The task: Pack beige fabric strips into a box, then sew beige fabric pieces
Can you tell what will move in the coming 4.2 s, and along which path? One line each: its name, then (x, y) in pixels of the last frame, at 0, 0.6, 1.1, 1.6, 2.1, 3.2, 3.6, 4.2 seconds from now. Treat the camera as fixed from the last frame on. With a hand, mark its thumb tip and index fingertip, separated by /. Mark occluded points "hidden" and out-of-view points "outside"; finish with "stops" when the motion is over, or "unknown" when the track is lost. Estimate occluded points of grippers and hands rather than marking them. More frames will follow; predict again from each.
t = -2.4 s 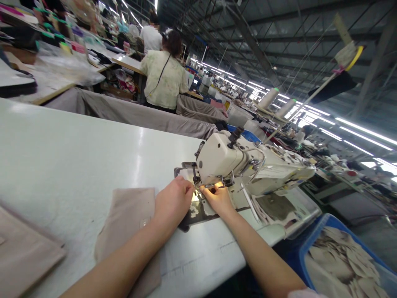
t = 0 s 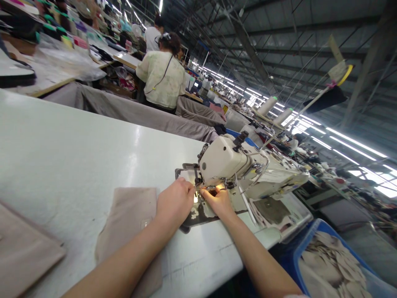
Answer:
left hand: (190, 187)/(192, 198) (191, 187)/(193, 197) (191, 188)/(192, 198) (191, 188)/(193, 197) (193, 189)/(194, 198) (240, 218)/(224, 217) (240, 218)/(224, 219) (239, 214)/(219, 213)
right hand: (201, 190)/(203, 194) (201, 190)/(203, 194) (202, 190)/(203, 193) (202, 190)/(203, 194) (207, 189)/(208, 191) (240, 217)/(231, 213) (251, 206)/(238, 209) (241, 214)/(226, 212)

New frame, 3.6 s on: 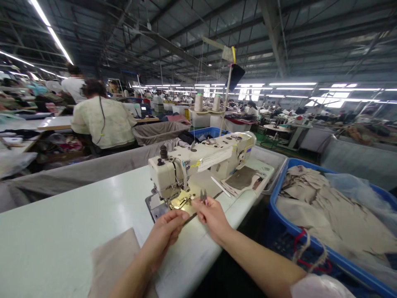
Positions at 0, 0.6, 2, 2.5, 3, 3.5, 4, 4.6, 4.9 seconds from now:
pink thread snips: (203, 197) hidden (213, 199) stops
left hand: (189, 212)/(186, 219) (186, 210)/(181, 217) (161, 208)/(166, 214) (160, 208)/(165, 214) (160, 207)/(166, 213) (160, 208)/(166, 214) (160, 208)/(166, 214) (161, 209)/(166, 216) (164, 209)/(168, 214)
right hand: (193, 199)/(194, 204) (185, 210)/(186, 213) (174, 203)/(177, 205) (173, 203)/(175, 205) (173, 202)/(177, 205) (173, 203)/(177, 206) (173, 203)/(177, 206) (172, 205)/(174, 206) (178, 198)/(180, 200)

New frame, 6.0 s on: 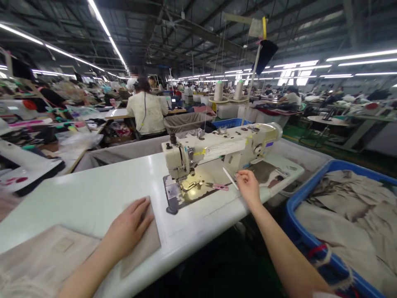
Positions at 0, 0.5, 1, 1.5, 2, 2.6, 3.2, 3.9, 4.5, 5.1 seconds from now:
beige fabric piece: (141, 237) (183, 247) (181, 242) (185, 221) (184, 224) (180, 223) (180, 221) (180, 220) stops
left hand: (151, 213)/(151, 203) (184, 208)/(184, 199) (183, 198)/(180, 202) (183, 186)/(179, 193) (183, 188)/(180, 193) (178, 188)/(178, 191) stops
right hand: (237, 173)/(240, 174) (207, 201)/(201, 200) (194, 205)/(192, 201) (193, 212)/(192, 209) (204, 233)/(203, 229) (202, 234)/(202, 236) (202, 233)/(199, 234) (202, 233)/(197, 233) (201, 230)/(197, 231) (200, 227)/(198, 229)

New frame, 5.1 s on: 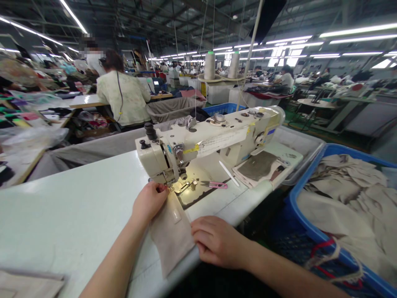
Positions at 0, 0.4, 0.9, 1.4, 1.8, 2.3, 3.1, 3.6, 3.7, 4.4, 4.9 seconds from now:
pink thread snips: (216, 185) (216, 185) (216, 185) (216, 185) (216, 185) (216, 185) (205, 182) (183, 186) (182, 187) (177, 183) (196, 183)
left hand: (167, 190)/(164, 196) (165, 195)/(165, 190) (179, 209)/(181, 211) (179, 213)/(182, 210) (179, 214)/(182, 211) (180, 214)/(183, 211) (165, 196)/(165, 195) (161, 190)/(162, 190) (162, 190)/(162, 190) (165, 189)/(164, 189) (112, 215)/(107, 209)
right hand: (198, 245)/(195, 249) (199, 246)/(195, 249) (194, 213)/(194, 218) (184, 167)/(186, 169) (184, 167)/(187, 168) (184, 171)/(185, 172) (205, 185)/(202, 185) (181, 188)/(180, 184) (181, 188)/(179, 184) (180, 185)/(179, 185) (200, 192)/(195, 184)

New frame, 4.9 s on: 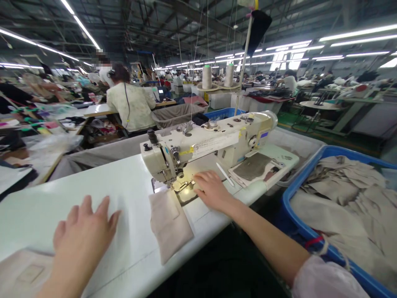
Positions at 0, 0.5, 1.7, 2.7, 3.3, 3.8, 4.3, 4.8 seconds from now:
pink thread snips: (193, 183) (210, 179) stops
beige fabric piece: (169, 223) (171, 225) (170, 223) (165, 210) (163, 206) (165, 209) (163, 207) (162, 204)
left hand: (120, 207)/(116, 204) (180, 225)/(182, 207) (179, 227)/(180, 207) (174, 213)/(175, 198) (172, 226)/(176, 224) (169, 193)/(170, 199) (145, 200)/(139, 207) (173, 230)/(181, 221)
right hand: (195, 191)/(191, 183) (195, 242)/(190, 241) (193, 244)/(186, 242) (185, 228)/(181, 226) (184, 225)/(179, 223) (183, 225)/(179, 222) stops

